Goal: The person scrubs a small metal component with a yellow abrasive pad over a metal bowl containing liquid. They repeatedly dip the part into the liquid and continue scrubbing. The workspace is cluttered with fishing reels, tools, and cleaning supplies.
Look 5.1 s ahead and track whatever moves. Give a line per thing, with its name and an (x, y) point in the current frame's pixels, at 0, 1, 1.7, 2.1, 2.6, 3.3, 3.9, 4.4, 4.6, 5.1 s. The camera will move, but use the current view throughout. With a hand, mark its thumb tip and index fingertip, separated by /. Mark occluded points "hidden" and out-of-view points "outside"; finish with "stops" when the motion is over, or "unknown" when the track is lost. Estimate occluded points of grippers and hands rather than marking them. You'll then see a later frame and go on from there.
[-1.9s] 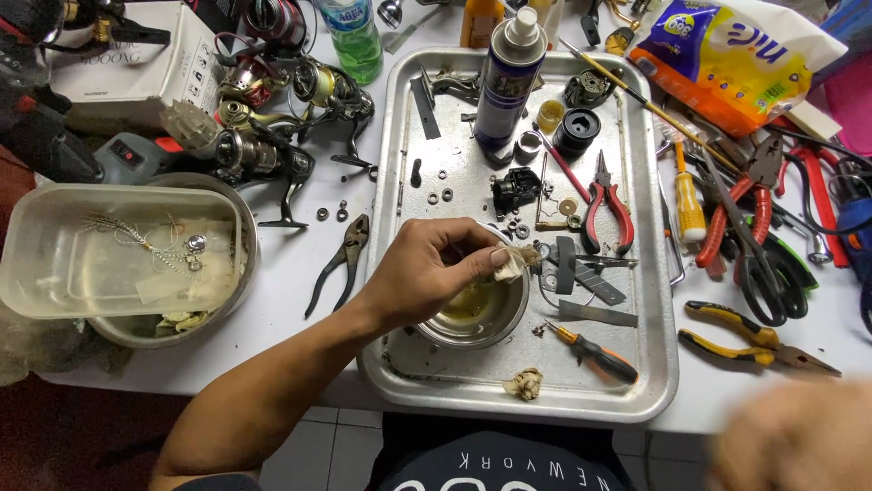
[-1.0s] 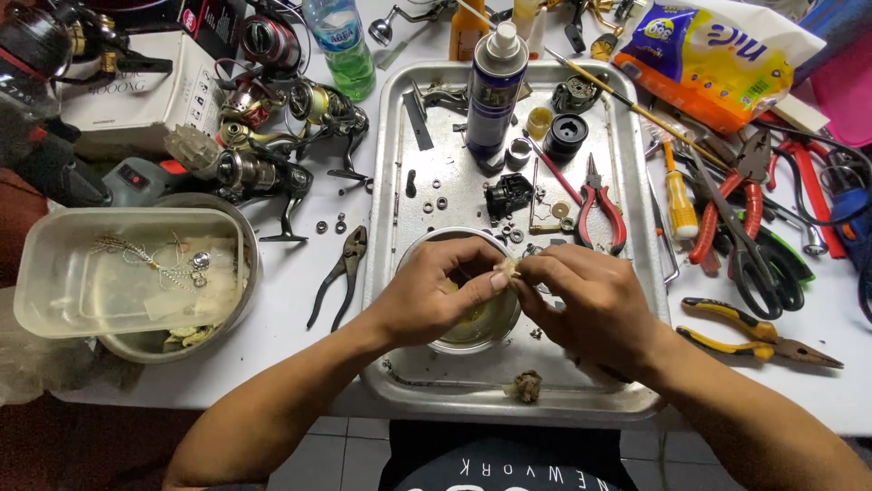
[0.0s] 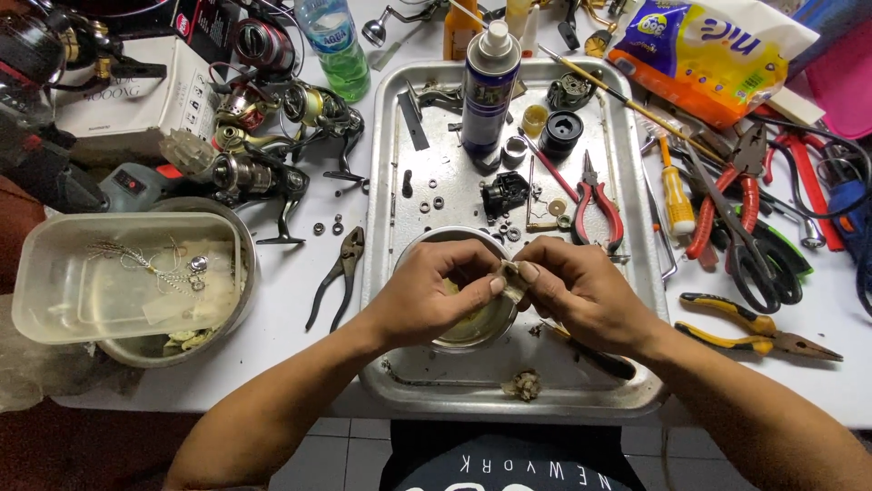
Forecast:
stained crumpled tissue: (511, 282) (506, 282) (500, 291) (498, 299) (515, 306) (501, 287) (517, 272) (507, 288) (503, 287) (507, 278)
left hand: (503, 277)/(507, 275) (502, 298)/(494, 309) (498, 298)/(489, 311) (498, 301)/(495, 308) (522, 306)/(508, 316) (500, 278)/(510, 258) (512, 281)/(516, 272) (504, 276)/(509, 264) stops
right hand: (525, 265)/(512, 283) (511, 279)/(502, 272) (511, 287)/(507, 278) (511, 289)/(502, 277) (512, 283)/(507, 279) (525, 267)/(522, 282) (523, 267)/(526, 285) (509, 305)/(502, 260) (511, 296)/(512, 292) (505, 285)/(505, 282)

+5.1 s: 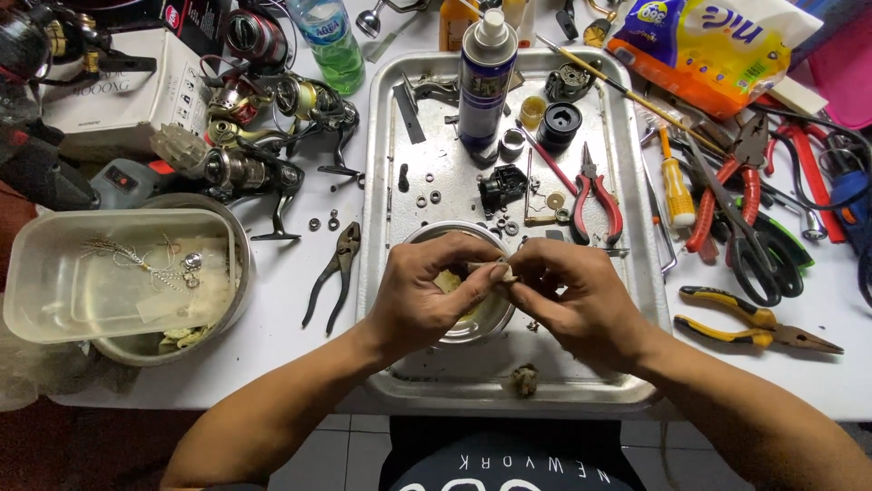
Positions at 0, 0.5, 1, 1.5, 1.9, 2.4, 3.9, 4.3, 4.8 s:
stained crumpled tissue: (504, 274) (562, 277) (608, 333) (599, 338) stops
small metal reel part: (499, 265) (497, 257) (499, 266) (423, 207) (384, 184) (383, 177) (384, 176) (385, 186) (419, 205)
small round steel bowl: (454, 284) (454, 284) (454, 284) (454, 284) (442, 283) (443, 280) (423, 245) stops
left hand: (501, 268)/(506, 258) (494, 272)/(502, 261) (490, 274)/(497, 267) (418, 214)/(419, 221) (378, 189)/(375, 202) (373, 175)/(378, 187) (379, 181)/(373, 189) (382, 193)/(380, 200) (416, 209)/(411, 217)
right hand: (502, 281)/(502, 277) (611, 294)/(632, 299) (617, 370)/(642, 355) (581, 281)/(591, 273) (494, 242)/(495, 220) (484, 236)/(481, 247) (459, 215)/(471, 193) (479, 270)/(486, 251) (572, 287)/(563, 275)

